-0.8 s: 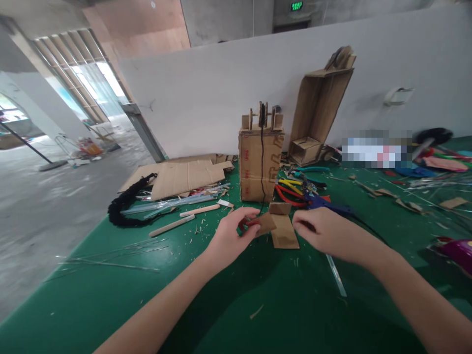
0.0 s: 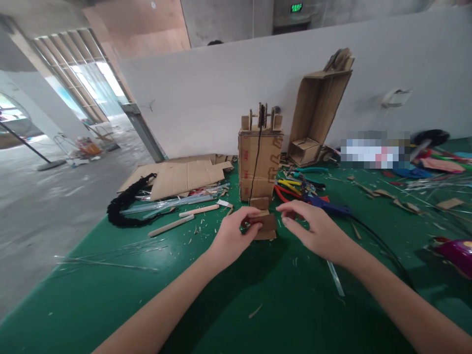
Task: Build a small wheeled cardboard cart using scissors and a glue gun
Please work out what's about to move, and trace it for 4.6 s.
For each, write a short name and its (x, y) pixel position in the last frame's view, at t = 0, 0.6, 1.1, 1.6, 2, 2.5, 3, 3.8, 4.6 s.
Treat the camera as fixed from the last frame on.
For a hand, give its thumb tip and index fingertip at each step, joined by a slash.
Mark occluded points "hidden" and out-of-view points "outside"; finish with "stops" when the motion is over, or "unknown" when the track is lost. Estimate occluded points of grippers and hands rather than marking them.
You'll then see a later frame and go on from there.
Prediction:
small cardboard rectangle: (263, 224) (266, 232) (266, 232) (266, 232) (265, 232) (265, 232) (264, 232) (264, 232) (273, 216)
small cardboard base with upright end: (261, 211) (261, 211) (261, 211) (261, 211) (262, 217) (262, 218) (263, 218) (266, 219) (271, 208)
thin black string: (257, 162) (257, 162) (257, 162) (257, 162) (257, 162) (257, 162) (257, 162) (244, 162) (248, 165)
left hand: (258, 224)/(260, 216) (257, 230)/(265, 229) (259, 231)/(266, 230) (260, 232)/(265, 229) (259, 233)/(263, 228) (257, 233)/(263, 228) (246, 219)/(256, 218) (220, 197)/(222, 189) (238, 220)/(235, 221)
right hand: (283, 219)/(275, 214) (274, 226)/(272, 230) (275, 229)/(270, 233) (275, 230)/(271, 234) (275, 227)/(271, 231) (276, 228)/(275, 234) (276, 230)/(274, 234) (276, 232)/(275, 236) (284, 213)/(283, 216)

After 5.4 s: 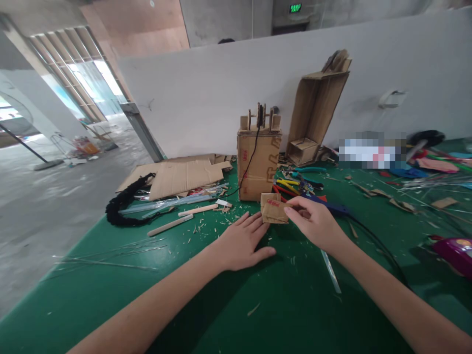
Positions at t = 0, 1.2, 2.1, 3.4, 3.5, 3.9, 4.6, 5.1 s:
blue hot glue gun: (322, 203) (322, 203) (322, 203) (328, 185) (330, 185) (282, 206) (274, 207) (281, 210)
small cardboard rectangle: (274, 212) (270, 230) (270, 231) (252, 222) stops
small cardboard base with upright end: (272, 205) (271, 216) (271, 217) (265, 214) (264, 215) (262, 219) stops
left hand: (277, 252)/(273, 222) (249, 216)/(263, 216) (254, 216)/(266, 215) (248, 213)/(254, 218) (246, 214)/(254, 215) (243, 212)/(249, 215) (243, 216)/(249, 217) (243, 216)/(249, 217)
right hand: (285, 208)/(283, 211) (280, 227)/(278, 229) (283, 231)/(284, 236) (317, 193)/(321, 195) (307, 193)/(312, 200) (272, 217)/(283, 226) (265, 217)/(278, 226) (272, 221)/(287, 228)

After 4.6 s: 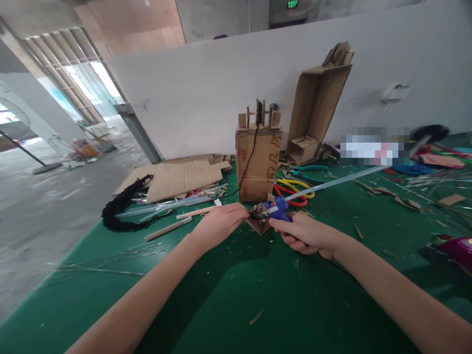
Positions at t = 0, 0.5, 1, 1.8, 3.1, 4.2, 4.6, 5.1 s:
blue hot glue gun: (276, 209) (283, 212) (294, 217) (308, 212) (321, 186) (317, 201) stops
small cardboard rectangle: (254, 226) (255, 225) (254, 226) (256, 225) (258, 227) (258, 230) (269, 246) (265, 220)
small cardboard base with upright end: (264, 223) (265, 221) (264, 215) (266, 216) (269, 215) (267, 217) (265, 225) (252, 199)
left hand: (244, 218)/(249, 219) (244, 218)/(249, 219) (245, 218)/(248, 220) (249, 221)/(251, 219) (257, 225)/(260, 230) (248, 201)/(251, 193) (260, 216)/(263, 207) (248, 194)/(247, 193)
right hand: (266, 219)/(280, 228) (274, 223)/(290, 230) (289, 233)/(299, 231) (300, 231)/(310, 232) (309, 195)/(316, 191) (284, 207)/(279, 204) (283, 208)/(277, 205) (271, 230)/(271, 215)

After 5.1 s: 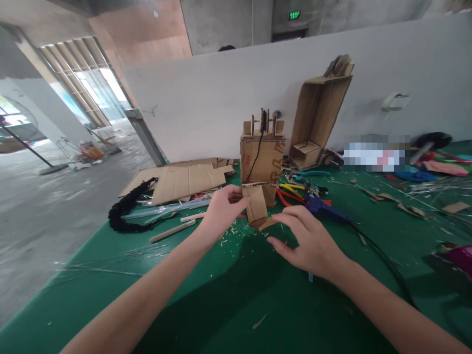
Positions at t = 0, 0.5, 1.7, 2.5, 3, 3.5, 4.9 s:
small cardboard base with upright end: (256, 204) (257, 207) (257, 207) (271, 211) (270, 211) (260, 213) (259, 214)
left hand: (252, 199)/(251, 197) (254, 202)/(256, 199) (254, 202)/(256, 200) (263, 222)/(273, 214) (260, 233)/(271, 211) (245, 233)/(251, 204) (245, 228)/(251, 213)
right hand: (275, 234)/(274, 219) (274, 229)/(270, 227) (274, 231)/(269, 228) (276, 220)/(278, 203) (277, 219)/(274, 206) (279, 223)/(271, 209) (280, 223)/(268, 215)

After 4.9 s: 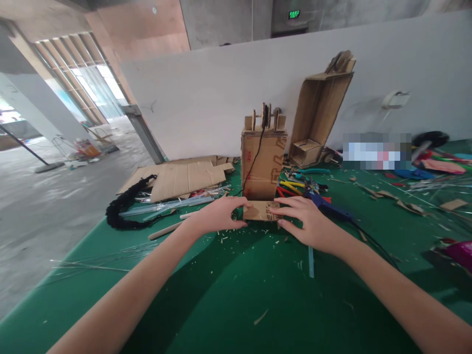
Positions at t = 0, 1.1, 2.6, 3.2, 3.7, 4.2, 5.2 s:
left hand: (246, 225)/(252, 209) (246, 226)/(251, 209) (246, 223)/(249, 208) (240, 214)/(245, 216) (225, 190)/(233, 184) (248, 225)/(234, 229) (202, 188)/(215, 174)

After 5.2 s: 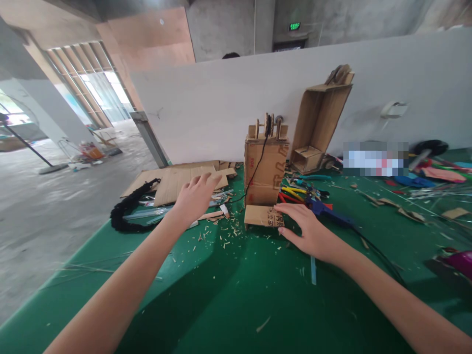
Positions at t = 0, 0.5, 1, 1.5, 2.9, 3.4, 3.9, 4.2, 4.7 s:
large notched cardboard sheet: (181, 180) (181, 180) (181, 180) (181, 180) hidden (167, 116) (239, 121) (247, 166) hidden
right hand: (282, 228)/(274, 208) (282, 228)/(273, 206) (282, 228)/(275, 206) (283, 229)/(275, 206) (339, 215)/(331, 199) (354, 214)/(348, 213) unknown

